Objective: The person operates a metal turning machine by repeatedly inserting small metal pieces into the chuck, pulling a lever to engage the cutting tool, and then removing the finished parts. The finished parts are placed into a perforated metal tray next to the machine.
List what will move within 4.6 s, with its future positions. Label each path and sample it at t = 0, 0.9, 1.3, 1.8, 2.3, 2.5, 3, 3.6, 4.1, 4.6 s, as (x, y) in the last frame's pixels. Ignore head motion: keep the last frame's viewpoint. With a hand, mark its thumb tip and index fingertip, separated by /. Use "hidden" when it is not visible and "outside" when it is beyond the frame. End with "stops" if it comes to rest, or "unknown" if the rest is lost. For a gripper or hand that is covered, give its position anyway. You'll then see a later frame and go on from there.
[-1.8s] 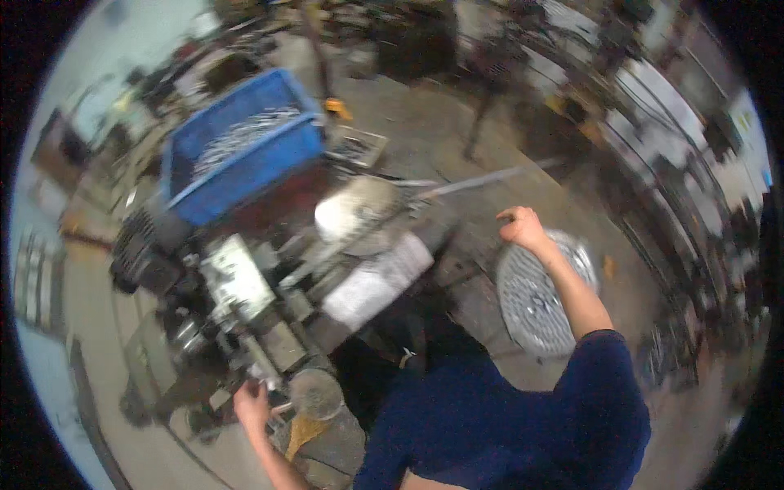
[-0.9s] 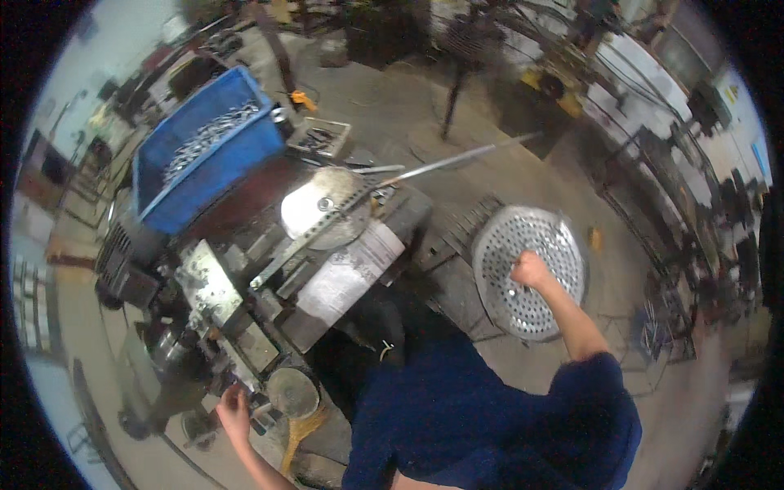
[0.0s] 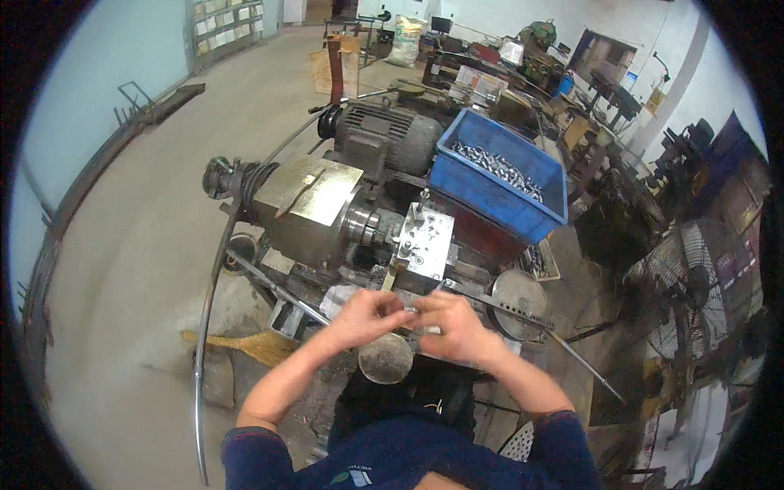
long steel chuck clamping lever: (206, 312) (202, 294) (165, 278) (188, 285) stops
steel feed lever with disc and perforated link: (586, 364) (586, 364) (586, 364) (586, 364) (574, 373) (546, 400) (511, 401) (579, 368) (587, 368) (587, 368)
steel tool holder block: (424, 241) (424, 241) (424, 241) (424, 241) (424, 241) (419, 238) (400, 238) (419, 240) (427, 239) (427, 239)
small shiny metal elbow piece: (410, 311) (387, 235) stops
left hand: (405, 316)/(395, 310) (184, 349)/(179, 346) (154, 305)/(150, 300) (264, 328)/(265, 315) (242, 276)/(240, 280) (257, 269)/(257, 276) (257, 269)/(256, 273) (265, 271)/(265, 282) (284, 317)/(271, 319) (277, 327)/(268, 319)
right hand: (424, 338)/(415, 322) (386, 251)/(385, 244) (392, 255)/(389, 245) (522, 332)/(521, 314) (575, 389)/(583, 382) (544, 422)/(552, 418) (495, 440)/(499, 435) (573, 376)/(589, 363) (525, 400)/(534, 387) (538, 341)/(540, 325)

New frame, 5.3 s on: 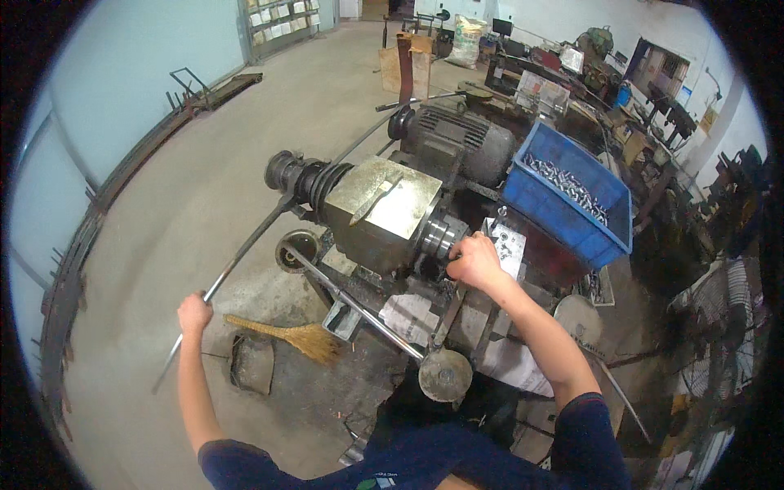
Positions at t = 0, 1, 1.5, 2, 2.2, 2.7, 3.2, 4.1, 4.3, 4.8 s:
long steel chuck clamping lever: (224, 274) (276, 278) (280, 298) (280, 298) (280, 298) (280, 298) (280, 298) (280, 298) (263, 306) (241, 278)
small shiny metal elbow piece: hidden hidden hidden hidden hidden (553, 486) (526, 363) (459, 248) (451, 246) (460, 250)
left hand: (209, 305)/(204, 297) (259, 337)/(245, 332) (339, 320)/(330, 303) (393, 312)/(393, 305) (390, 307)/(389, 303) (398, 309)/(394, 303) (506, 349)/(507, 364) (270, 318)/(259, 305) (262, 358)/(247, 354) (218, 329)/(212, 329)
right hand: (457, 266)/(457, 261) (468, 262)/(473, 254) (573, 293)/(580, 265) (566, 486)/(568, 483) outside (541, 488)/(543, 487) (518, 392)/(518, 373) (464, 269)/(462, 261) (456, 262)/(450, 252) (460, 261)/(458, 255)

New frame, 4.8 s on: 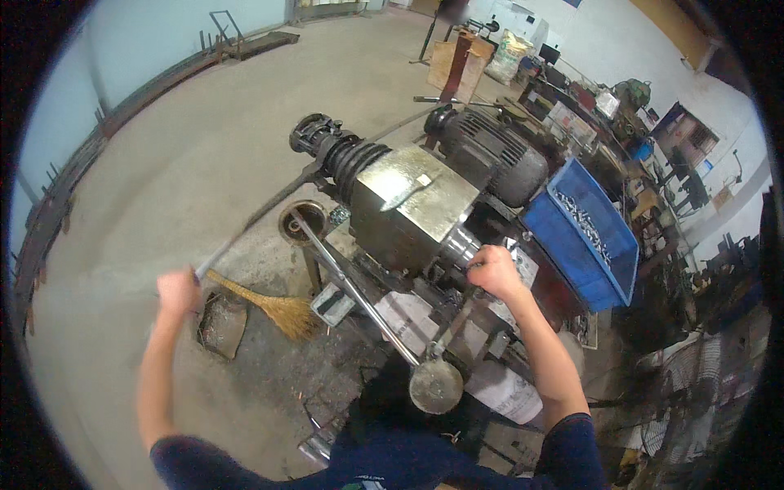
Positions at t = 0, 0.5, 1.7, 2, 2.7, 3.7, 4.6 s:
long steel chuck clamping lever: (234, 238) (212, 236) (212, 236) (212, 236) (212, 236) (212, 236) (217, 228)
steel feed lever with disc and perforated link: (588, 438) (588, 438) (516, 451) (516, 448) (582, 436) (599, 435) (599, 435)
steel cross-slide lever with round hub: (352, 288) (352, 288) (332, 283) (332, 281) (343, 287) stops
steel tool holder block: (518, 267) (518, 267) (505, 273) stops
left hand: (198, 288)/(192, 286) (245, 252)/(242, 246) (323, 255)/(319, 256) (323, 253)/(318, 257) (320, 252)/(319, 268) (308, 300)/(302, 289) (185, 244)/(183, 262)
right hand: (470, 272)/(469, 266) (489, 301)/(489, 283) (498, 482)/(501, 478) (488, 479)/(491, 475) (567, 433)/(588, 425) (557, 377)/(563, 359) (460, 271)/(462, 263)

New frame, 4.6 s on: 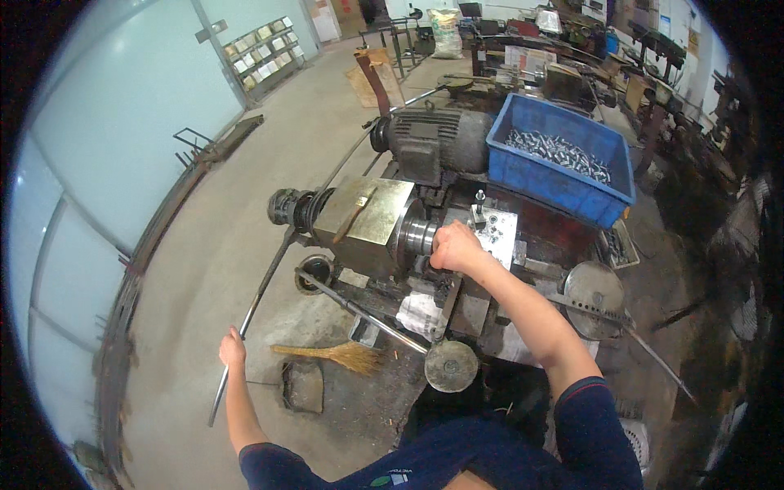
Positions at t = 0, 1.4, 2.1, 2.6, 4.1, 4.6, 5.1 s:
long steel chuck clamping lever: (254, 306) hidden hidden hidden (287, 319) (281, 315) (256, 311)
small shiny metal elbow piece: hidden hidden hidden (621, 415) (445, 240) stops
left hand: (232, 327)/(237, 341) (403, 317)/(400, 309) (398, 304)/(392, 301) (406, 307)/(403, 295) (292, 373)/(280, 370) (271, 361)/(264, 362) (254, 313)/(248, 306)
right hand: (442, 257)/(444, 249) (648, 401)/(652, 392) (603, 467)/(607, 465) (610, 418)/(611, 415) (453, 257)/(452, 249) (450, 257)/(454, 252) (463, 271)/(456, 256)

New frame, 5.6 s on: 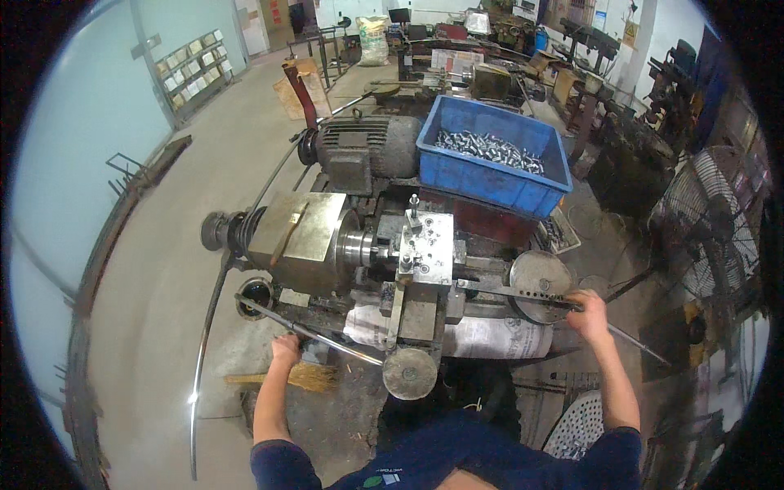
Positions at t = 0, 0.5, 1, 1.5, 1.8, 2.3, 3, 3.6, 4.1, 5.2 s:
long steel chuck clamping lever: (203, 337) (203, 337) (203, 337) (203, 337) (203, 337) (203, 337) (203, 337) (234, 331) (234, 365) (234, 365)
steel feed lever with disc and perforated link: (627, 337) (604, 357) (552, 381) (593, 369) (622, 338) stops
small shiny metal elbow piece: (382, 251) (382, 251) (382, 251) (382, 251) (382, 251) (382, 251) (382, 251) (411, 223) hidden hidden
left hand: (299, 350)/(294, 344) (264, 311)/(269, 321) (271, 306)/(279, 320) (272, 310)/(279, 327) (277, 322)/(282, 329) (323, 352)/(312, 353) (232, 346)/(228, 338) (247, 384)/(231, 382) (333, 342)/(327, 323) (334, 317)/(329, 312)
right hand: (571, 316)/(572, 299) (607, 375)/(614, 369) (539, 428)/(544, 421) (594, 389)/(604, 382) (596, 344)/(613, 322) (551, 387)/(554, 375) (441, 273)/(432, 257) (415, 242)/(407, 227) (493, 312)/(476, 287) (590, 441)/(592, 447)

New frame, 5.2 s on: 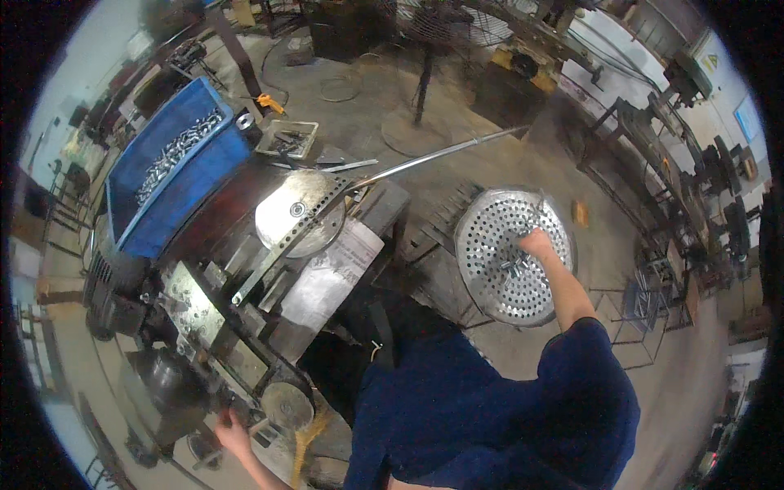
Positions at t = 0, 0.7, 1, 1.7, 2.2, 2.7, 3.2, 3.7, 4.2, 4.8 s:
steel feed lever with disc and perforated link: (439, 152) (439, 152) (439, 152) (439, 152) (439, 152) (439, 152) (439, 152) (448, 212) (412, 261) (432, 160)
steel cross-slide lever with round hub: (233, 444) (233, 444) (233, 444) (233, 444) (233, 444) (233, 444) (233, 444) (236, 447) (235, 445) (244, 433)
steel tool holder block: (191, 305) (191, 305) (191, 305) (191, 305) (191, 305) (191, 305) (191, 305) (204, 306) (201, 308) (214, 290)
small shiny metal elbow piece: (521, 249) (240, 390) (232, 407) (177, 354) (177, 358) (166, 362) stops
left hand: (230, 412)/(227, 412) (256, 377)/(265, 378) (247, 388)/(261, 391) outside outside outside (263, 444)/(258, 438) (219, 459)/(230, 458) (213, 450)/(229, 449) (234, 453)/(241, 451)
right hand: (521, 240)/(529, 242) (293, 385)/(263, 382) (280, 389)/(255, 391) (196, 345)/(192, 343) (195, 349)/(189, 345) (201, 348)/(186, 345) (359, 189)/(348, 180) (474, 222)/(475, 215) (458, 294)/(452, 291) (426, 189)/(417, 158)

